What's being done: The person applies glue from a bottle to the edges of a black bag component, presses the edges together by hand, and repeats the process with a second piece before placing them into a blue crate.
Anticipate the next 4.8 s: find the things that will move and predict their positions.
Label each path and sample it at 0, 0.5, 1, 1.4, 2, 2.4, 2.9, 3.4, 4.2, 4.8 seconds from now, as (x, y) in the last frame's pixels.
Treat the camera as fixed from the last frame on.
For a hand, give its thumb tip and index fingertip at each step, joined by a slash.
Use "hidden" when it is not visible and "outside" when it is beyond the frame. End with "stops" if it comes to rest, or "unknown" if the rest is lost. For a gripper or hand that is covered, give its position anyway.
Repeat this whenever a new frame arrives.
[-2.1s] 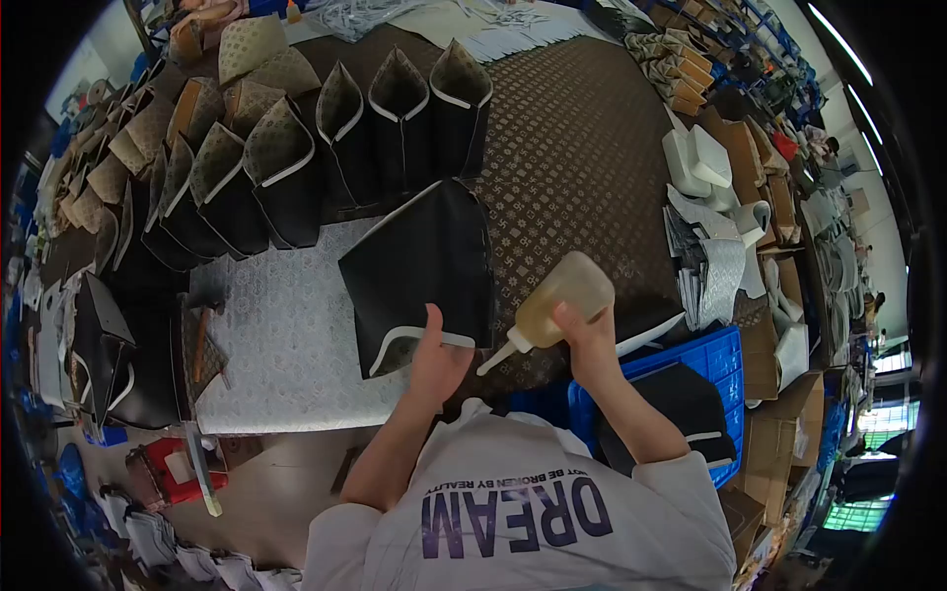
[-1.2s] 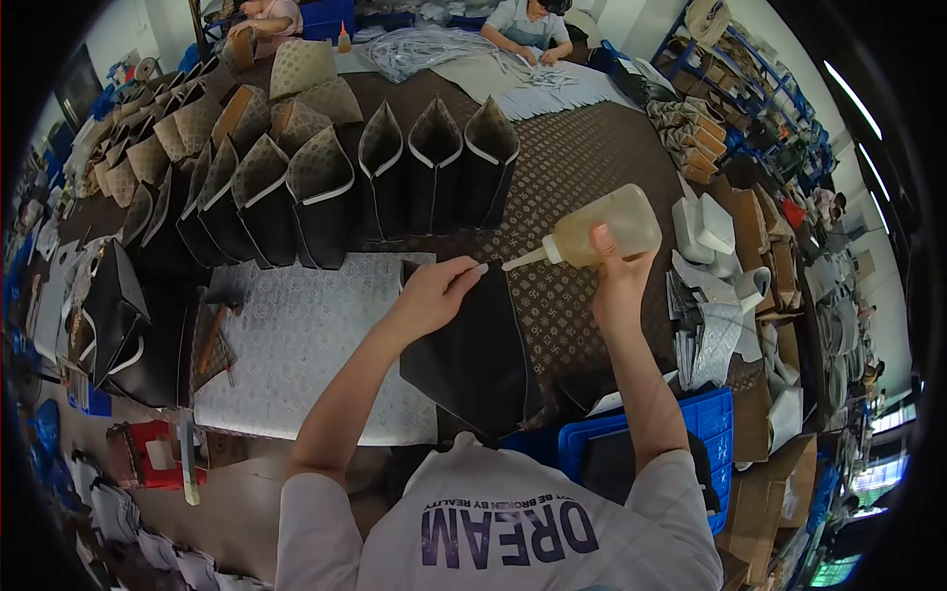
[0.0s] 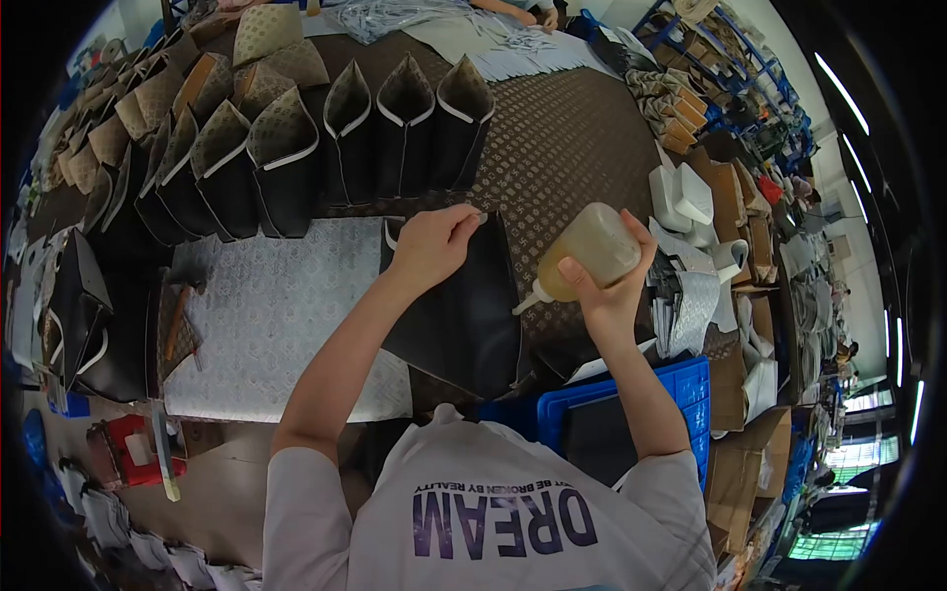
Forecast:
translucent glue squeeze bottle: (586, 256) (580, 311) (594, 238) (581, 197) (609, 313) (679, 332) (702, 343) (687, 283) (544, 212) (531, 214)
black bag piece with white trim: (459, 307) (455, 287) (458, 312) (451, 317) (466, 290) (499, 257) (486, 280) (433, 233) (401, 312) (399, 315)
left hand: (476, 219)/(476, 218) (454, 196)/(454, 195) (472, 224)/(468, 226) (468, 230)/(467, 234) (451, 206)/(450, 206) (477, 336)/(449, 319) (411, 236)/(436, 231) (339, 249)/(386, 221) (415, 353)/(442, 358) (413, 356)/(439, 357)
right hand: (562, 262)/(625, 218) (554, 323)/(623, 280) (580, 240)/(642, 210) (561, 203)/(630, 165) (591, 320)/(643, 283) (696, 331)/(692, 320) (723, 346)/(708, 330) (705, 282)/(707, 274) (533, 210)/(578, 191) (518, 215)/(566, 191)

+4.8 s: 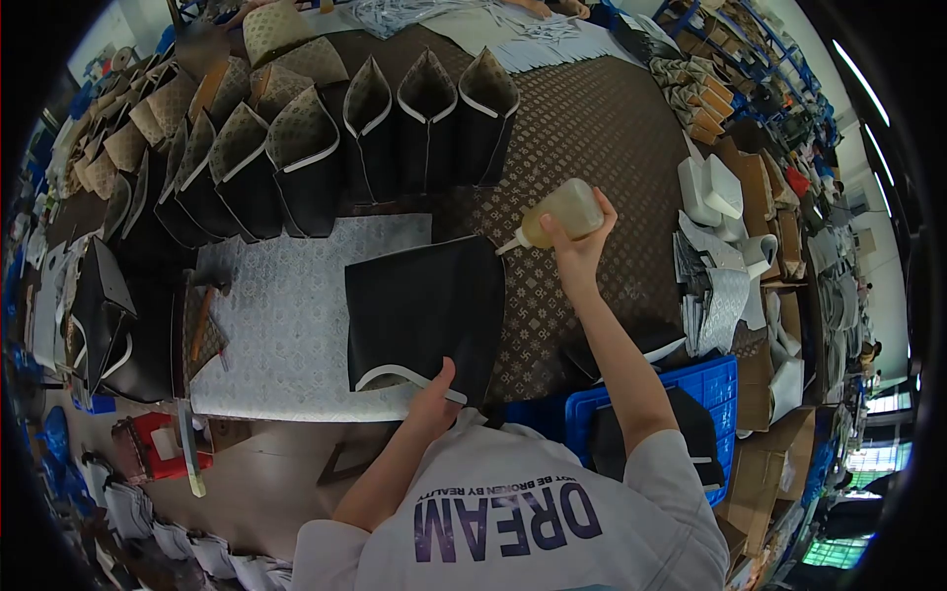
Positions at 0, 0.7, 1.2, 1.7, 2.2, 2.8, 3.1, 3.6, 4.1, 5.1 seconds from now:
translucent glue squeeze bottle: (561, 216) (572, 242) (578, 293) (573, 301) (561, 211) (573, 262) (575, 300) (648, 276) (625, 202) (621, 218)
black bag piece with white trim: (426, 318) (427, 310) (431, 300) (430, 296) (421, 305) (423, 297) (429, 293) (439, 272) (464, 318) (478, 325)
left hand: (441, 359)/(467, 360) (466, 362)/(471, 349) (453, 329)/(483, 324) (450, 327)/(482, 323) (428, 344)/(463, 346) (438, 333)/(474, 328) (443, 326)/(478, 319) (425, 340)/(415, 284) (455, 247)/(446, 234) (508, 244)/(508, 240)
right hand: (547, 216)/(596, 190) (565, 232)/(598, 222) (571, 291)/(609, 267) (568, 302)/(597, 272) (558, 204)/(592, 195) (569, 254)/(604, 241) (573, 299)/(610, 276) (666, 281)/(664, 255) (629, 213)/(659, 179) (604, 218)/(667, 186)

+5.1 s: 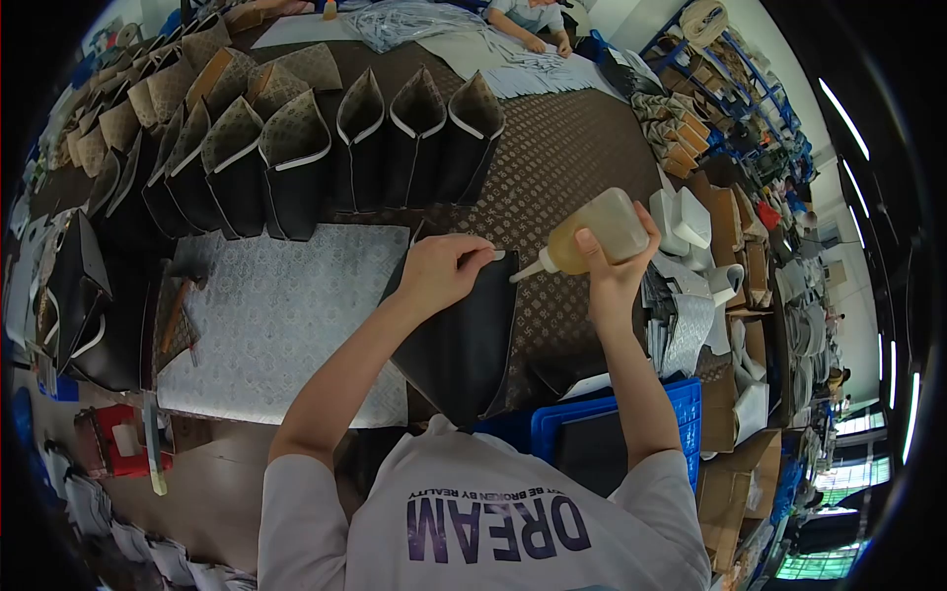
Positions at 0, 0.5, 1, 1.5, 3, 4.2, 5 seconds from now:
translucent glue squeeze bottle: (595, 233) (588, 296) (582, 340) (599, 231) (676, 443) (669, 470) (652, 423)
black bag piece with white trim: (456, 328) (456, 307) (456, 295) (457, 319) (561, 219) (519, 153) (519, 153)
black bag piece with white trim: (570, 374) (570, 374) (570, 374) (570, 374) (570, 374) (559, 346) (436, 293)
left hand: (489, 253)/(489, 250) (478, 222)/(475, 218) (467, 209)/(464, 206) (489, 241)/(486, 239) (605, 135)/(597, 138) (546, 323)/(535, 330) (453, 327)/(450, 327)
right hand: (580, 231)/(638, 207) (566, 301)/(630, 268) (556, 347)/(622, 315) (585, 231)/(644, 211) (695, 450)/(683, 441) (688, 477)/(672, 468) (675, 426)/(658, 414)

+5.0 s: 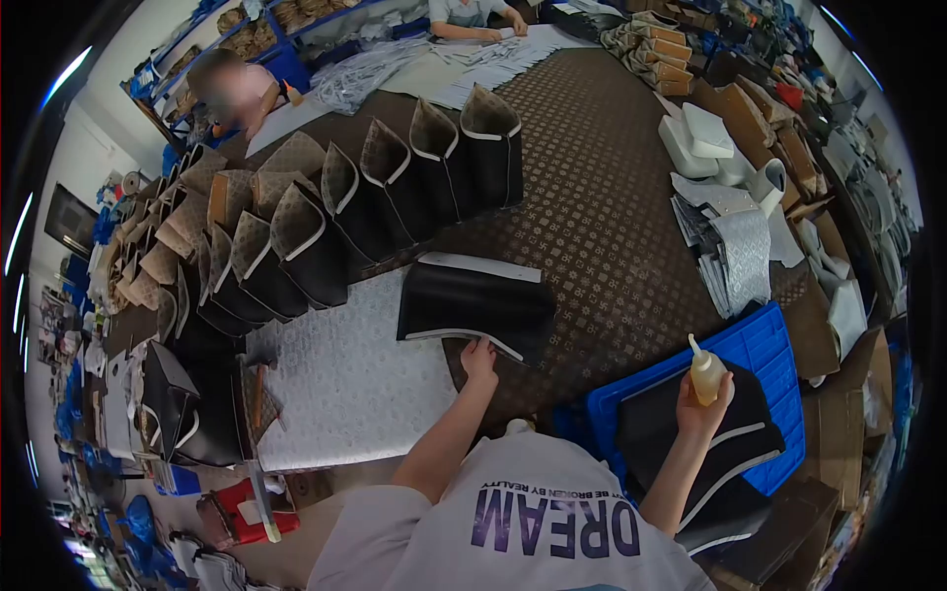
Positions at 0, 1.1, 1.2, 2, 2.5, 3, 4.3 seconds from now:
translucent glue squeeze bottle: (707, 377) (465, 242) (427, 253) (476, 214) (477, 224) (474, 230) (505, 340)
black bag piece with white trim: (476, 307) (433, 332) (431, 346) (423, 341) (442, 351) (446, 350) (442, 333)
left hand: (487, 336)/(486, 336) (367, 371)/(401, 342) (365, 381)/(392, 348) (389, 373)/(410, 360) (414, 387)/(443, 379) (422, 382)/(456, 376) (420, 360)/(450, 347)
right hand: (732, 374)/(713, 365) (475, 232)/(482, 222) (427, 245)/(448, 231) (456, 225)/(511, 172) (458, 229)/(505, 187) (454, 236)/(500, 194) (488, 343)/(531, 300)

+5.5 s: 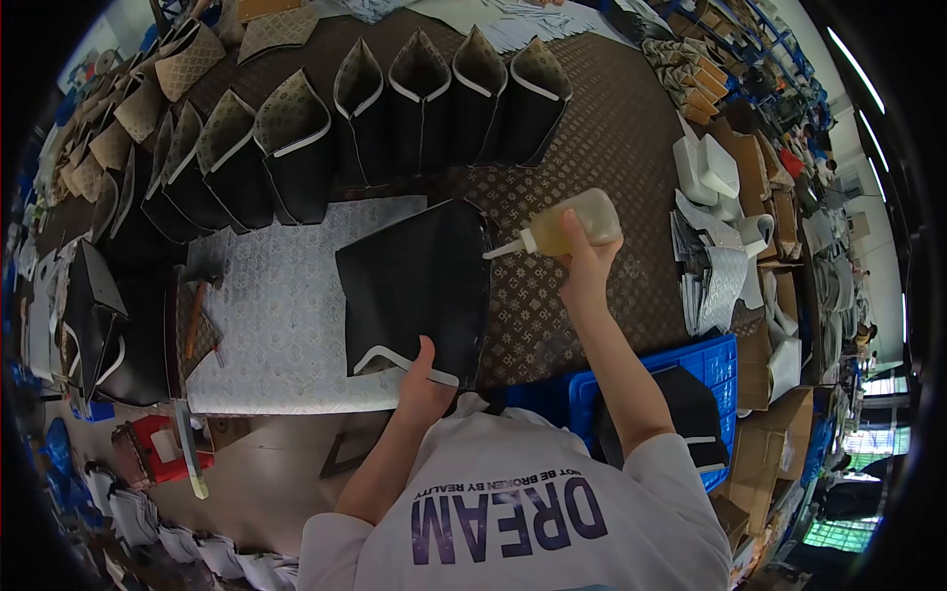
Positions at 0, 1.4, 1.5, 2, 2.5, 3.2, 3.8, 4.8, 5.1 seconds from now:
translucent glue squeeze bottle: (573, 225) (657, 193) (644, 188) (632, 196) (607, 217) (584, 302) (588, 208) (574, 287) (650, 300)
black bag piece with white trim: (416, 291) (453, 300) (452, 311) (456, 309) (451, 295) (445, 263) (441, 283) (449, 266) (488, 259)
left hand: (420, 337)/(460, 327) (463, 236)/(462, 218) (482, 233)/(477, 221) (499, 228)/(497, 220) (484, 204)/(484, 197) (446, 164)/(445, 159) (448, 185)/(449, 183) (441, 173)/(439, 170) (490, 188)/(477, 179)
right hand: (570, 213)/(599, 214) (674, 194)/(677, 176) (654, 189)/(674, 171) (628, 193)/(680, 177) (592, 220)/(652, 185) (552, 314)/(633, 275) (576, 208)/(644, 181) (544, 303)/(610, 254) (656, 294)/(671, 290)

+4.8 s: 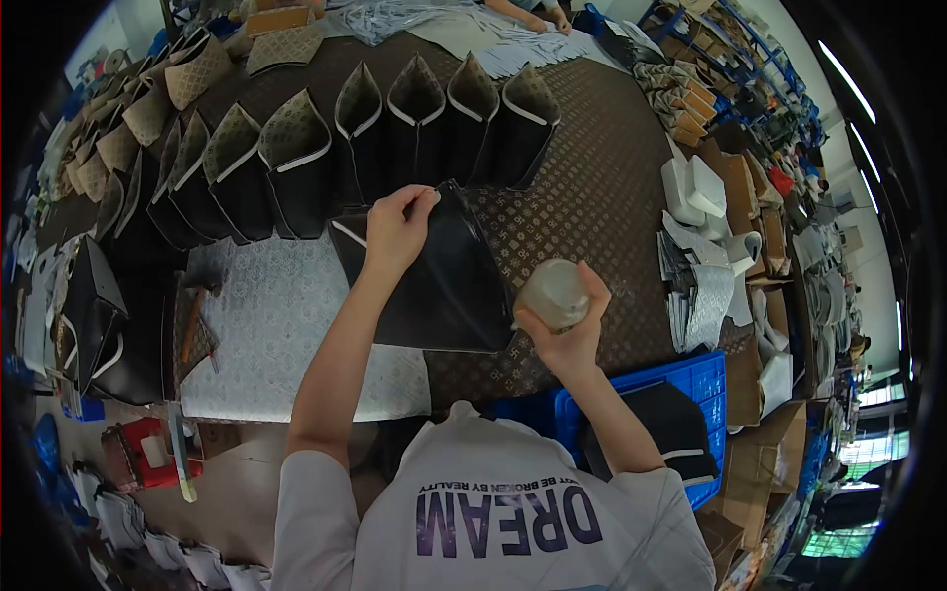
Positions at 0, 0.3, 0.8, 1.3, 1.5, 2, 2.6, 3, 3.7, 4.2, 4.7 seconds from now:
translucent glue squeeze bottle: (552, 297) (629, 312) (689, 353) (677, 340) (669, 320) (622, 248) (570, 221) (564, 224) (575, 270) (569, 316) (658, 280)
black bag piece with white trim: (436, 278) (473, 272) (485, 274) (446, 283) (397, 259) (417, 293) (425, 310) (422, 311) (432, 297) (434, 294) (433, 275)
left hand: (432, 192)/(430, 189) (475, 206)/(464, 198) (479, 281)/(444, 281) (346, 251)/(387, 239) (329, 233)/(343, 224) (416, 332)/(435, 321) (431, 360)/(450, 367) (429, 356)/(453, 362) (439, 330)/(479, 330) (447, 325)/(484, 321) (457, 345)/(443, 286)
right hand: (524, 313)/(585, 265) (635, 306)/(651, 303) (707, 351)/(698, 349) (698, 335)/(683, 321) (688, 309)/(676, 299) (626, 247)/(655, 236) (559, 216)/(607, 204) (553, 221)/(597, 206) (573, 261)/(600, 258) (561, 315)/(600, 291) (678, 279)/(673, 257)

